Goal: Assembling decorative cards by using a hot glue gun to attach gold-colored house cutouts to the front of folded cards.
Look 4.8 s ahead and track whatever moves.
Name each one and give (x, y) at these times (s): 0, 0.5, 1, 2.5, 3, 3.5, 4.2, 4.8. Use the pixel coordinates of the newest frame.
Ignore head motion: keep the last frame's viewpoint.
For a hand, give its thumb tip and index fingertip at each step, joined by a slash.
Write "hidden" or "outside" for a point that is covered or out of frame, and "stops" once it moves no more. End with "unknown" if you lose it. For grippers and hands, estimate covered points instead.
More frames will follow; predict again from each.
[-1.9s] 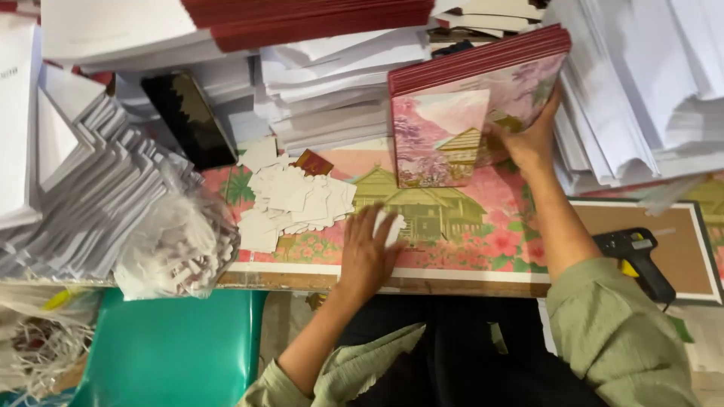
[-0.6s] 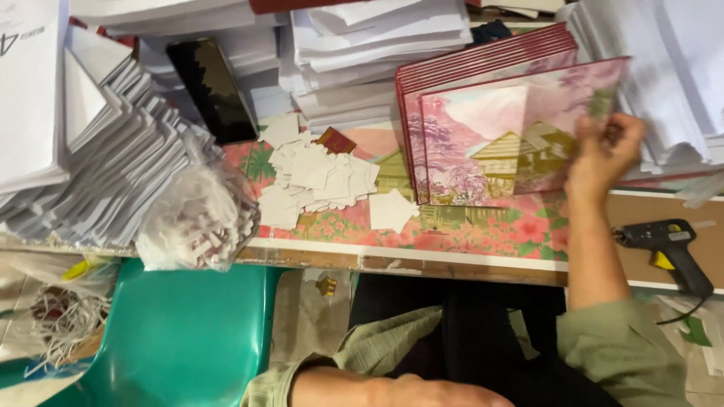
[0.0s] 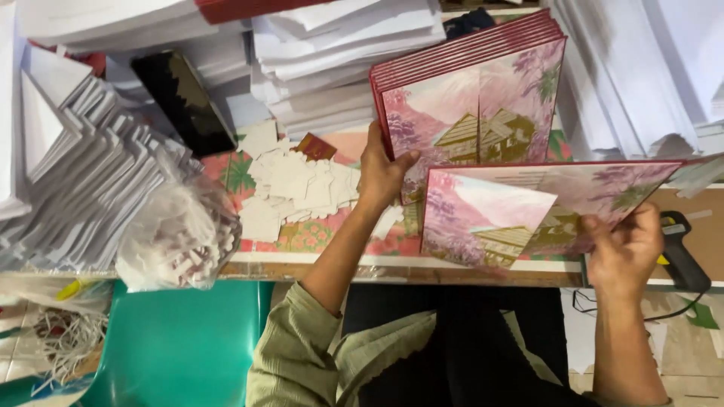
black hot glue gun: (677, 241) (677, 241) (677, 241) (489, 204) (539, 188) (636, 201) stops
pink folded card: (537, 213) (484, 224) (462, 258) (471, 239) stops
stack of pink folded cards: (469, 96) (483, 117) stops
gold house cutout: (388, 219) (388, 219) (388, 219) (388, 219) (374, 211) (396, 240) (472, 230) (469, 237)
left hand: (418, 150)/(389, 120) (380, 142)/(376, 121) (434, 323)/(426, 260) (457, 295)/(470, 280) (403, 266)/(382, 224) (382, 258)/(376, 246) (454, 232)/(456, 218) (429, 218)/(418, 199)
right hand: (589, 218)/(622, 206) (546, 225)/(556, 206) (638, 252)/(680, 236) (524, 208)/(517, 197) (554, 207)/(577, 189) unknown

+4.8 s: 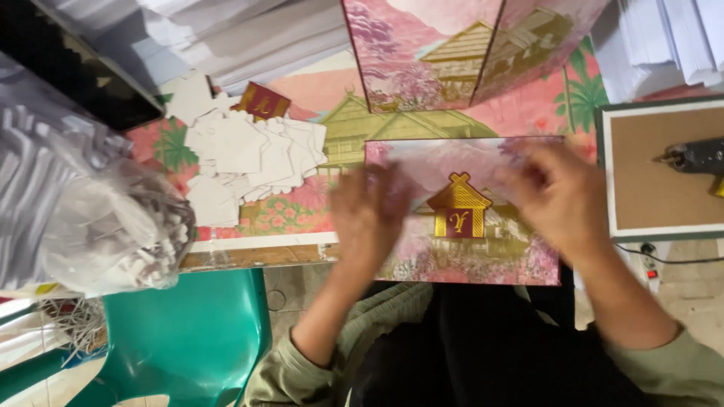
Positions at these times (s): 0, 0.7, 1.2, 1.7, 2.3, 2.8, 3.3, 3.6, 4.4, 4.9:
black hot glue gun: (699, 157) (699, 157) (699, 157) (658, 176) (482, 188) (537, 155) (687, 164) stops
pink folded card: (481, 47) (518, 38) (459, 221) stops
gold house cutout: hidden (292, 164) (289, 164) (286, 180) (286, 180) (286, 180) (289, 180) (255, 150) (463, 221) (459, 221)
left hand: (408, 186)/(392, 164) (316, 184)/(258, 146) (337, 202)/(300, 171) (458, 297)/(467, 274) (453, 295)/(460, 281) (442, 288)/(425, 257) (305, 193)/(277, 189) (260, 182)/(266, 181) (440, 230)/(440, 209) (448, 228)/(438, 210)
right hand: (506, 162)/(512, 145) (613, 39)/(679, 17) (627, 196)/(639, 171) (632, 208)/(691, 176) (511, 190)/(518, 168) (557, 167)/(584, 147) unknown

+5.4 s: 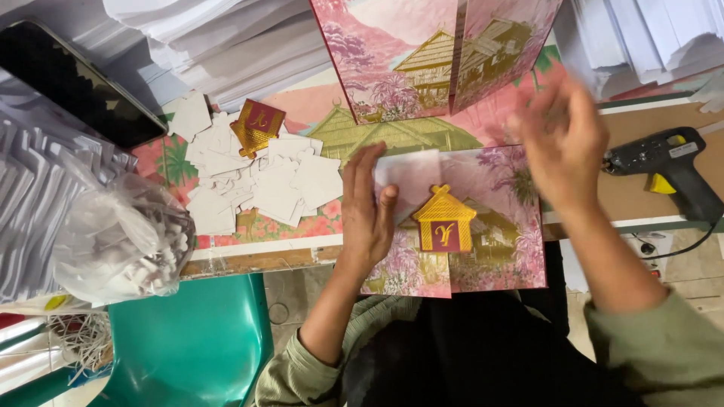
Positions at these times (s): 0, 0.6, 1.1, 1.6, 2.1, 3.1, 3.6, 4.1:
black hot glue gun: (664, 156) (664, 156) (664, 156) (651, 156) (526, 191) (467, 206) (571, 153) (623, 165)
pink folded card: (447, 54) (456, 63) (445, 228) stops
gold house cutout: (317, 181) (316, 187) (273, 179) (264, 193) (264, 193) (264, 193) (262, 191) (271, 196)
left hand: (388, 189)/(383, 147) (328, 200)/(300, 178) (269, 197)/(267, 190) (439, 303)/(430, 258) (423, 298)/(419, 284) (425, 292)/(443, 279) (288, 207)/(262, 193) (253, 206)/(246, 197)
right hand: (513, 108)/(539, 75) (561, 34)/(632, 1) (552, 214)/(568, 191) (621, 195)/(672, 161) (510, 228)/(527, 187) (500, 197)/(491, 181) (572, 176)/(595, 141) (596, 196)/(630, 159)

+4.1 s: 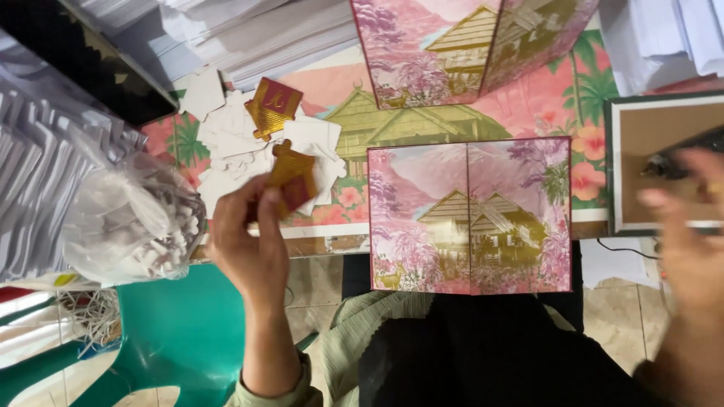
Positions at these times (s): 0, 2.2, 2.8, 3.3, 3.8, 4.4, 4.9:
black hot glue gun: (692, 158) (692, 158) (692, 158) (665, 171) (489, 205) (495, 168) outside
pink folded card: (484, 47) hidden (467, 220) stops
gold house cutout: (291, 179) (416, 263) hidden hidden hidden hidden hidden
gold house cutout: hidden (258, 211) (297, 172) (302, 185) (302, 185) (302, 185) (305, 180)
left hand: (271, 189)/(265, 179) (403, 113)/(313, 59) (319, 188)/(294, 182) (478, 295)/(492, 274) (462, 289)/(480, 272) (462, 290)/(480, 276) (328, 197)/(297, 178)

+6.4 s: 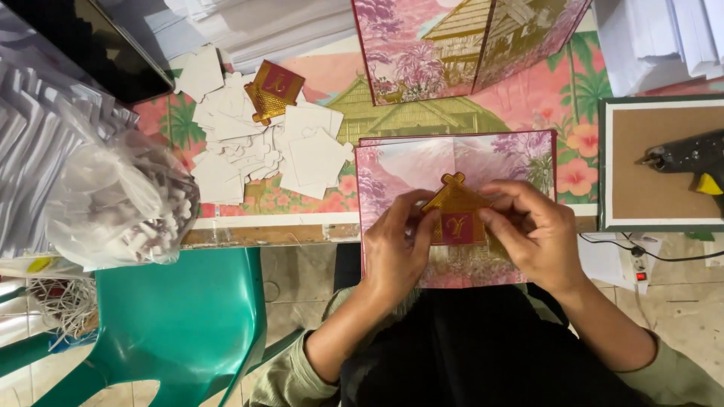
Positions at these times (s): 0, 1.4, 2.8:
pink folded card: (457, 210) (462, 211) (471, 215)
pink folded card: (477, 45) (477, 45) outside
left hand: (438, 213)/(430, 192) (396, 174)/(401, 147) (427, 203)/(410, 170)
right hand: (481, 215)/(479, 192) (494, 243)/(486, 229) outside

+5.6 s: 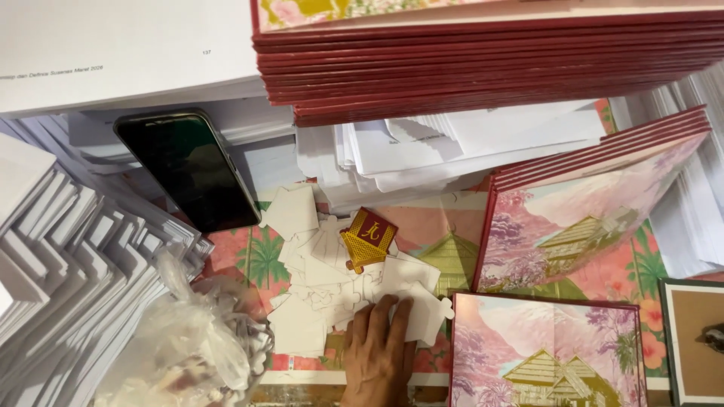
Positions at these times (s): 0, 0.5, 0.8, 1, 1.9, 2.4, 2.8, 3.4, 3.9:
black hot glue gun: (713, 337) (713, 337) outside outside (604, 365) (664, 353) (721, 328) outside outside
gold house cutout: (421, 311) (420, 320) (420, 320) (420, 320) (420, 320) (420, 320) (418, 315) (577, 377) (564, 392)
left hand: (405, 332)/(406, 299) outside unknown

